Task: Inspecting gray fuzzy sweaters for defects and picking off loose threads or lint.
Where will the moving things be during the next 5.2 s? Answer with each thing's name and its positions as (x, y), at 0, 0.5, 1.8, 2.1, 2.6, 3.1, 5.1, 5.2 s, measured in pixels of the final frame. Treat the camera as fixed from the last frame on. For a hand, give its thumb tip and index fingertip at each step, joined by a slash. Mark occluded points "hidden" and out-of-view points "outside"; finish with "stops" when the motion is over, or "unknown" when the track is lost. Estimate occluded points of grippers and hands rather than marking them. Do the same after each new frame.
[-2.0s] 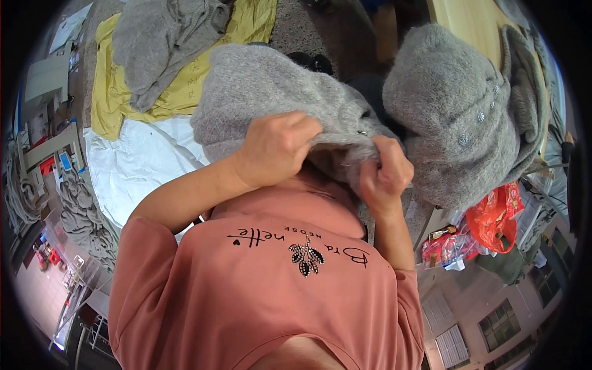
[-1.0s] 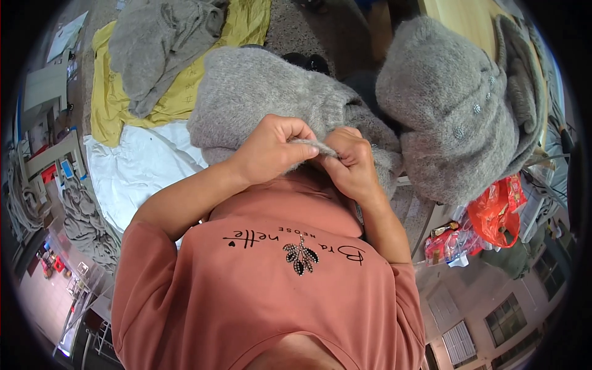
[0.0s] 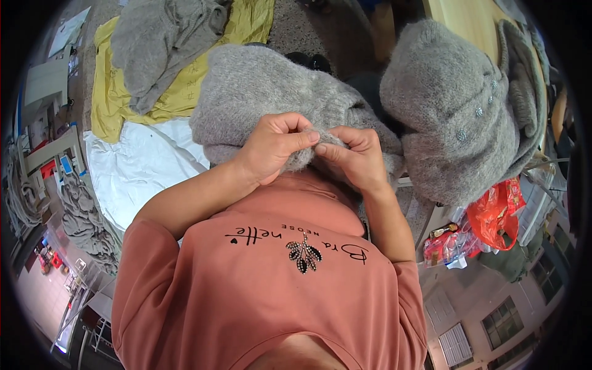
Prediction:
left hand: (315, 135)/(316, 139) (316, 145)/(313, 148) (334, 142)/(333, 148) (330, 141)/(326, 142) (321, 143)/(323, 140) (318, 141)/(318, 140) (311, 130)/(316, 136) (305, 125)/(312, 131)
right hand: (318, 149)/(318, 148) (325, 149)/(323, 150) (339, 162)/(342, 156) (342, 154)/(339, 144) (341, 153)/(332, 143) (336, 152)/(328, 140) (348, 155)/(348, 144) (358, 153)/(354, 138)

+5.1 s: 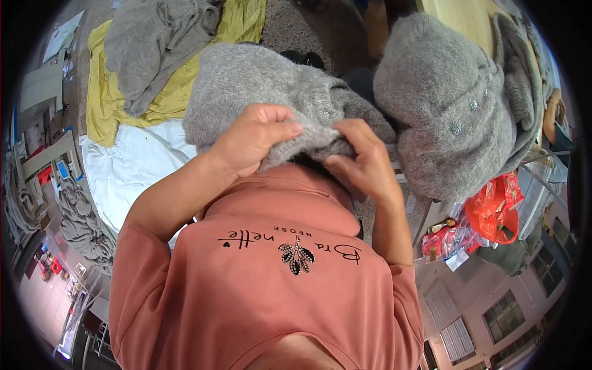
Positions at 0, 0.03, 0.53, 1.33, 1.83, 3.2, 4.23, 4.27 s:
gray fuzzy buttoned sweater: (287, 94) (288, 95) (296, 98) (286, 130) (285, 134) (292, 109) (281, 124) (280, 123)
left hand: (302, 128)/(307, 133) (296, 122)/(303, 129) (257, 80)/(269, 83) (226, 219)/(219, 207) (232, 232)/(227, 220) (319, 137)/(328, 130) (289, 139)/(287, 100) (288, 138)/(286, 99)
right hand: (341, 152)/(341, 141) (351, 149)/(347, 134) (388, 147)/(380, 127) (357, 213)/(350, 201) (350, 193)/(353, 161) (349, 207)/(356, 205) (334, 117)/(331, 91) (337, 117)/(334, 94)

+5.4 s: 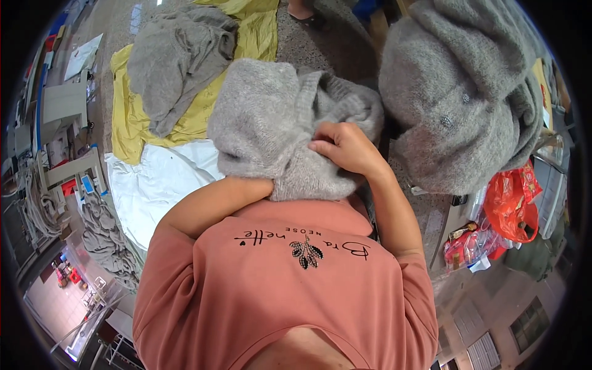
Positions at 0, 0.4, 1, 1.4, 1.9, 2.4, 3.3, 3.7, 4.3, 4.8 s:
gray fuzzy buttoned sweater: (292, 128) (299, 119) (301, 107) (302, 117) (299, 119) (302, 115) (298, 115) (298, 113) (308, 125) (302, 114)
left hand: (299, 154)/(301, 134) (249, 148)/(256, 137) (310, 147)/(308, 143) (311, 160)/(310, 161) (304, 155)/(309, 155) (303, 141)/(307, 135) (300, 150)/(301, 146) (301, 155)/(303, 146) (303, 135)/(320, 111) (308, 156)/(319, 155)
right hand: (316, 148)/(320, 126) (317, 152)/(315, 142) (331, 158)/(332, 151) (325, 164)/(329, 166) (316, 164)/(320, 163) (309, 152)/(312, 150) (302, 159)/(308, 147) (304, 155)/(309, 155) (353, 139)/(352, 136) (364, 140)/(365, 136)

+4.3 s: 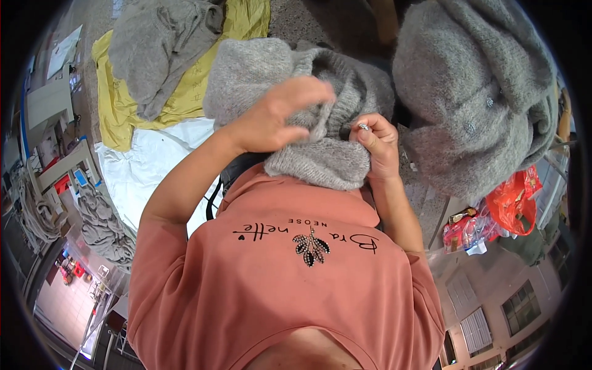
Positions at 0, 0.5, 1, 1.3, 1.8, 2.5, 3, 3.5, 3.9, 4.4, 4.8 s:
gray fuzzy buttoned sweater: (310, 113) (303, 99) (300, 104) (298, 108) (298, 105) (299, 106) (299, 107) stops
left hand: (305, 125)/(325, 98) (310, 147)/(322, 145) (312, 151)/(314, 148) (307, 162)/(307, 163) (301, 140)/(304, 137) (299, 151)/(313, 141) (301, 152)/(311, 149) (305, 143)/(313, 141) (307, 150)/(316, 149) (302, 152)/(314, 149) (299, 155)/(312, 150)
right hand: (362, 130)/(359, 126) (371, 128)/(373, 123) (325, 153)/(323, 143) (321, 164)/(321, 163) (310, 147)/(315, 144) (318, 152)/(320, 150) (319, 152)/(320, 152) (323, 142)/(320, 144) (323, 138)/(315, 150) (318, 156)/(318, 152) (320, 156)/(318, 156)

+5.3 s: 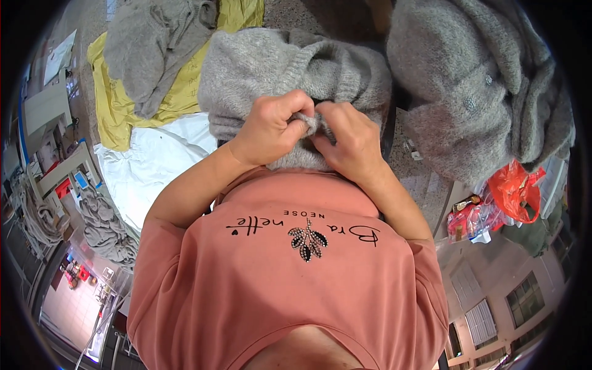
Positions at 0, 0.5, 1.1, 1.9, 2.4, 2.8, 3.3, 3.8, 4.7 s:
gray fuzzy buttoned sweater: (293, 85) (292, 92) (292, 93) (290, 96) stops
left hand: (296, 121)/(305, 112) (290, 139)/(307, 128) (292, 139)/(304, 132) (293, 140)/(301, 135) (297, 139)/(305, 136) (299, 135)/(302, 135) (300, 136)/(302, 136) (296, 145)/(305, 144) (293, 153)/(296, 150)
right hand: (316, 133)/(322, 111) (310, 139)/(310, 138) (310, 138)/(310, 139) (315, 141)/(316, 142) (318, 137)/(317, 143) (322, 133)/(320, 138) (314, 139)/(314, 139) (317, 142)/(316, 141) (314, 144)/(312, 146)

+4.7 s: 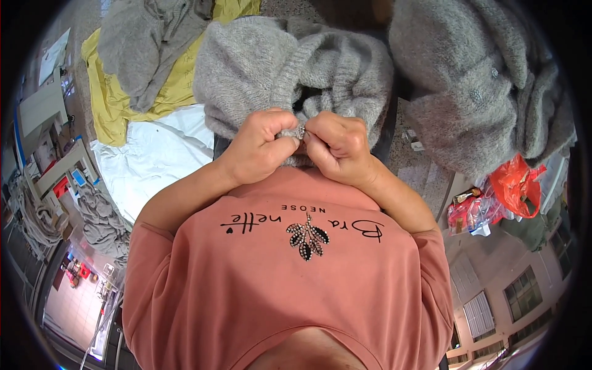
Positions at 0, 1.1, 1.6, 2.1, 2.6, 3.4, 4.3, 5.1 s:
gray fuzzy buttoned sweater: (290, 87) (294, 77) (304, 79) (314, 78) (310, 83) (311, 75) (306, 81) (309, 86)
left hand: (292, 144)/(295, 140) (302, 121)/(311, 123) (382, 124)/(381, 123) (337, 138)/(345, 134) (332, 143)/(333, 143) (324, 117)/(328, 108) (307, 129)/(314, 128) (313, 133)/(319, 135)
right hand: (313, 134)/(312, 136) (382, 123)/(375, 129) (407, 142)/(413, 123) (349, 151)/(352, 138) (346, 146)/(351, 141) (327, 125)/(329, 120) (328, 131)/(329, 126) (327, 137)/(332, 133)

